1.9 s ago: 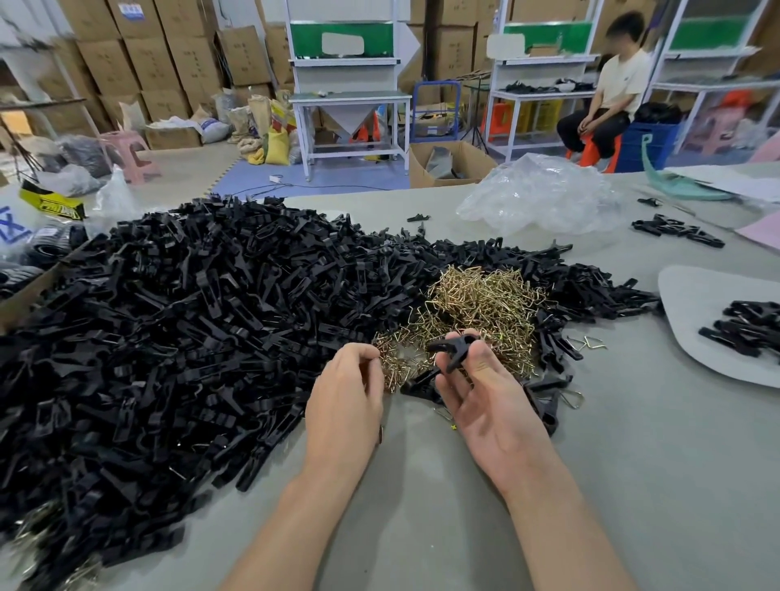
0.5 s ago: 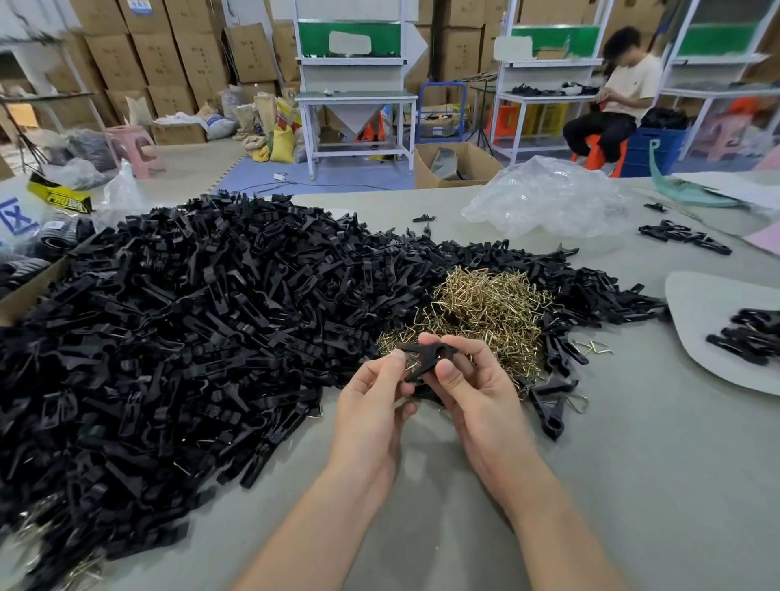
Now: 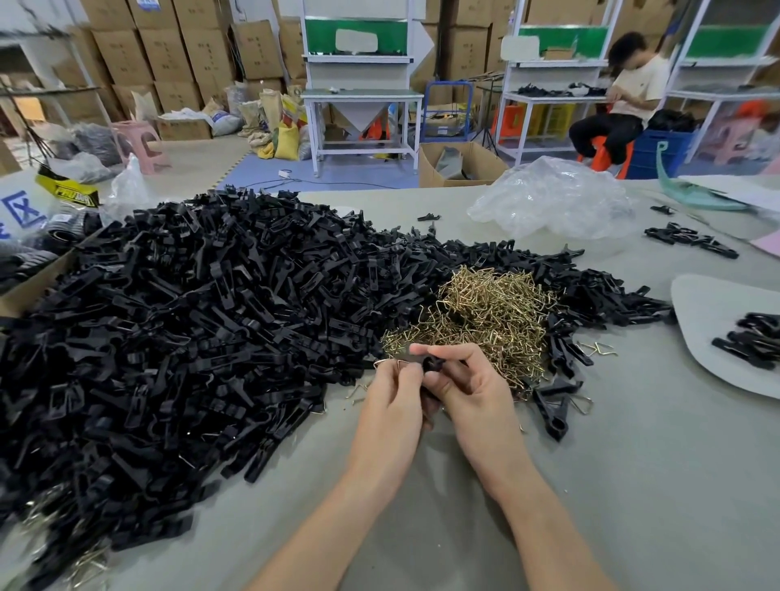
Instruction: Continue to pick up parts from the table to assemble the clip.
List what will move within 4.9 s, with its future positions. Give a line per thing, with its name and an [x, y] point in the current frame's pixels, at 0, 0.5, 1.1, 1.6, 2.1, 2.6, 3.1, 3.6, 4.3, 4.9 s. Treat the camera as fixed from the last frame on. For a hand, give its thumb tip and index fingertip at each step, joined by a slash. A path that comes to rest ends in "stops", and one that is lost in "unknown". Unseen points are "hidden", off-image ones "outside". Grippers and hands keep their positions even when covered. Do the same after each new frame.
black plastic clip: [424, 363] [404, 371] [396, 376] [395, 379] [396, 378] [399, 373] [438, 366] [430, 370] [592, 335] hidden
left hand: [418, 362]/[433, 373] [445, 369]/[446, 393] [439, 371]/[447, 399] [434, 391]/[409, 403] [433, 399]/[425, 400] [437, 372]/[438, 388] [465, 388]/[434, 363] [451, 386]/[427, 379] [604, 357]/[571, 333] [718, 362]/[700, 332]
right hand: [424, 374]/[426, 357] [418, 383]/[407, 365] [409, 385]/[402, 373] [404, 397]/[402, 385] [410, 397]/[404, 389] [416, 379]/[408, 363] [453, 354]/[439, 334] [442, 359]/[431, 344] [611, 334]/[616, 306] [744, 377]/[774, 349]

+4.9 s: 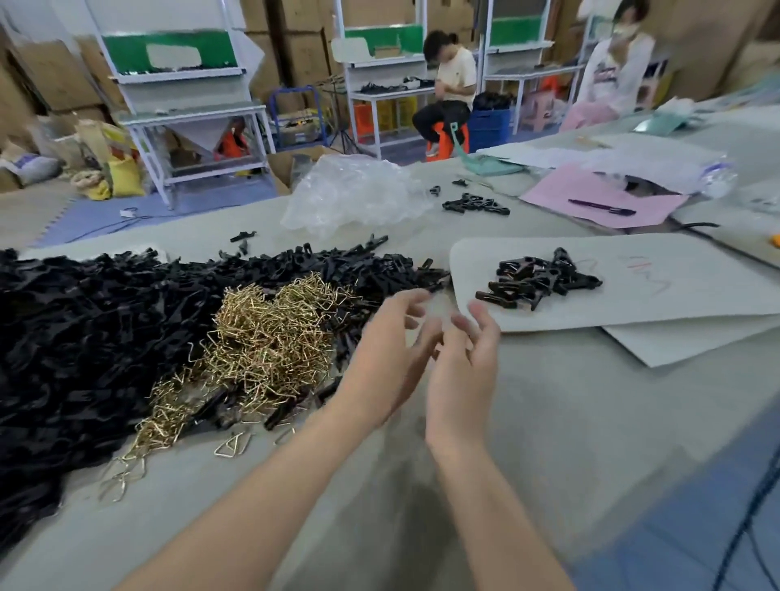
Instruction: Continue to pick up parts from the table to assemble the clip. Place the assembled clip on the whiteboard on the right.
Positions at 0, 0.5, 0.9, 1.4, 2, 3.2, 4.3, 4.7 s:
black plastic clip: hidden hidden hidden hidden [76, 429] [84, 421] [91, 427] [180, 385]
left hand: [439, 318]/[430, 294] [86, 482]/[63, 457] [99, 461]/[77, 441] [46, 436]/[57, 433] [34, 433]/[51, 417] [57, 437]/[65, 419] [99, 450]/[87, 412] [154, 447]/[139, 420]
right hand: [455, 326]/[469, 296] [128, 430]/[106, 393] [167, 406]/[146, 392] [149, 415]/[126, 403] [91, 433]/[70, 439] [86, 439]/[69, 442] [93, 426]/[77, 406] [198, 379]/[174, 373]

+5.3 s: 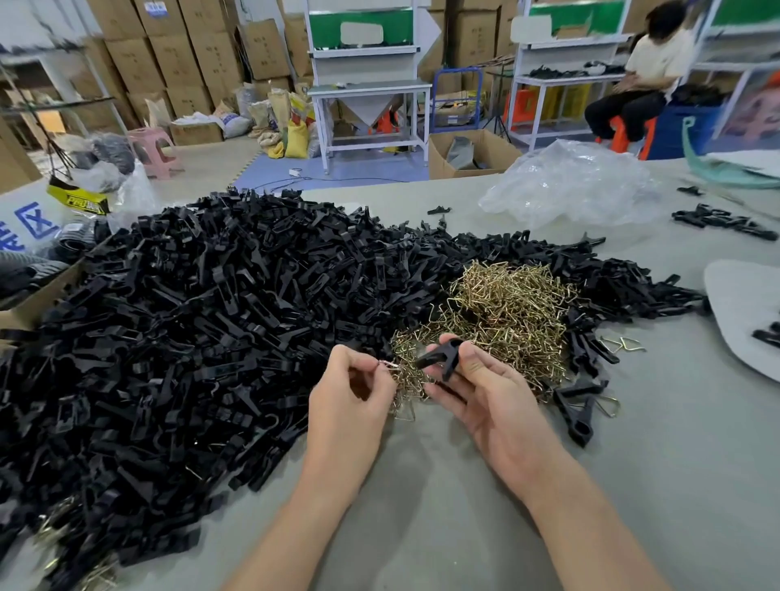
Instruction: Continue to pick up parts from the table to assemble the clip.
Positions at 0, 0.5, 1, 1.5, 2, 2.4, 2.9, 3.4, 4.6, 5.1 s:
black plastic clip: [442, 357] [427, 371] [433, 369] [462, 355] [458, 348] [438, 355] [424, 361] [417, 372] [383, 389] [422, 364]
gold wire spring: [389, 364] [396, 356] [407, 363] [419, 363] [384, 356] [418, 379] [409, 379] hidden hidden hidden
left hand: [385, 368]/[380, 370] [389, 359]/[396, 365] [398, 360]/[403, 365] [408, 365]/[413, 374] [375, 360]/[381, 353] [410, 372]/[421, 382] [405, 367]/[422, 385] [418, 369]/[431, 388] [425, 389]/[432, 412] [454, 391]/[418, 368]
right hand: [458, 348]/[434, 342] [443, 358]/[416, 351] [445, 357]/[414, 360] [464, 352]/[441, 354] [475, 342]/[448, 332] [452, 349]/[429, 332] [441, 348]/[420, 335] [417, 385]/[396, 368] [404, 401]/[379, 374] [436, 352]/[410, 349]

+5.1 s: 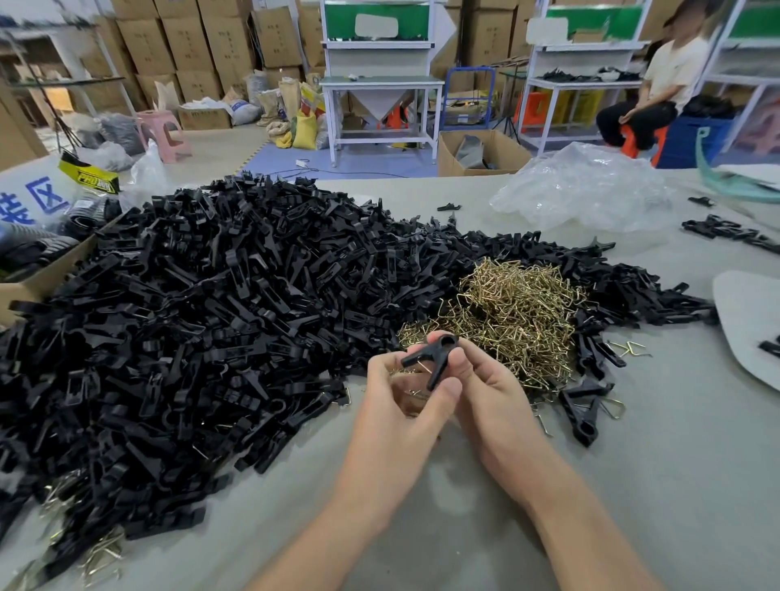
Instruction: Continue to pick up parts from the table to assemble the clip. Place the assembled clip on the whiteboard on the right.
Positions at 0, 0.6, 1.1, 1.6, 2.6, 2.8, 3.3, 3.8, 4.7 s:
black plastic clip: [433, 357] [440, 362] [738, 319] hidden hidden hidden hidden hidden hidden
black plastic clip: hidden hidden hidden hidden hidden hidden [402, 355] [388, 346] [392, 373]
left hand: [465, 384]/[428, 360] [457, 395]/[425, 371] [761, 334]/[701, 316] [723, 338]/[713, 306] [362, 370]/[355, 357] [372, 359]/[366, 347] [385, 355]/[404, 342] [361, 344]/[373, 329] [382, 347]/[394, 350]
right hand: [448, 345]/[421, 342] [454, 356]/[432, 337] [754, 349]/[769, 328] [732, 370]/[750, 343] [426, 364]/[410, 344] [422, 353]/[413, 329] [410, 361]/[401, 342] [439, 345]/[424, 350] [422, 363]/[425, 350]

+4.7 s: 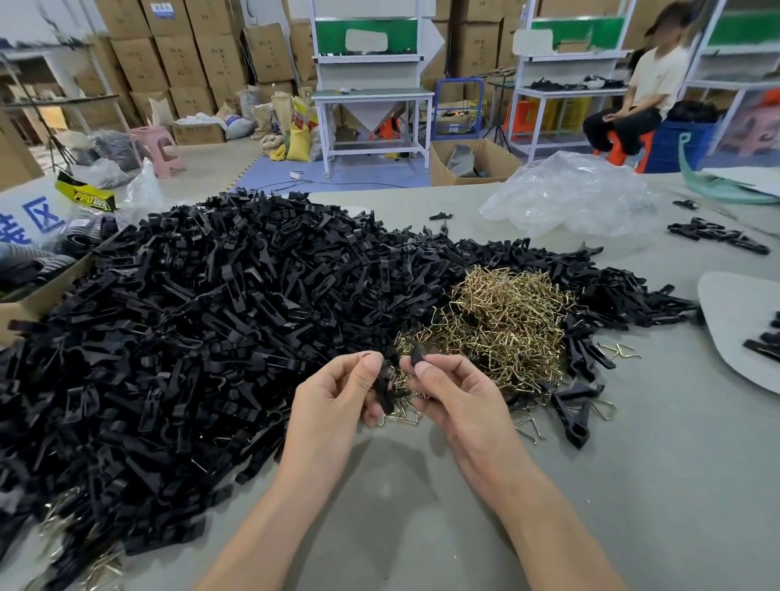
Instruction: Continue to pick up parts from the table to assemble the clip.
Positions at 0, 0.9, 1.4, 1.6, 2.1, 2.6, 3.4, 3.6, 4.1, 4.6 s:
black plastic clip: [386, 381] [389, 369] [391, 369] [389, 369] [396, 382] [396, 380] [465, 346] [462, 347] [430, 358] [407, 373]
left hand: [375, 356]/[388, 359] [384, 379]/[381, 339] [386, 375]/[372, 347] [380, 373]/[380, 357] [406, 400]/[411, 358] [406, 392]/[411, 353] [404, 412]/[398, 388] [395, 395]/[398, 380] [379, 372]/[383, 349] [383, 373]/[379, 348]
right hand: [416, 370]/[418, 357] [400, 379]/[395, 358] [402, 378]/[398, 362] [400, 382]/[396, 363] [417, 382]/[405, 402] [405, 374]/[423, 384] [484, 339]/[466, 331] [482, 339]/[464, 333] [447, 351]/[434, 337] [415, 369]/[408, 353]

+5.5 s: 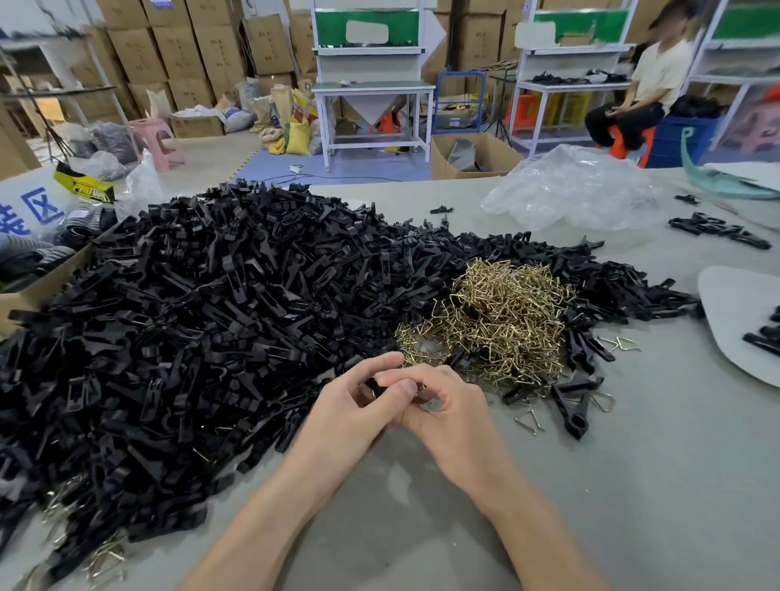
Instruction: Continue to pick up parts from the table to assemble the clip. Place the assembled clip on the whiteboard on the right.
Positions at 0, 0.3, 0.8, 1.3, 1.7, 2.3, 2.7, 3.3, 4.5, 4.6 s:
black plastic clip: [377, 385] [377, 385] [378, 388] [376, 378] [408, 362] [407, 373] [605, 346] hidden hidden hidden
left hand: [412, 387]/[407, 356] [413, 389]/[397, 344] [411, 389]/[394, 344] [410, 374]/[388, 337] [426, 382]/[406, 369] [419, 389]/[404, 376] [611, 370]/[581, 347] outside [346, 390]/[343, 381] [341, 378]/[339, 366]
right hand: [377, 402]/[377, 372] [382, 400]/[379, 371] [383, 398]/[384, 379] [385, 385]/[378, 365] [421, 357]/[412, 339] [414, 370]/[409, 334] [633, 334]/[636, 300] outside [421, 370]/[406, 355] [400, 374]/[396, 356]

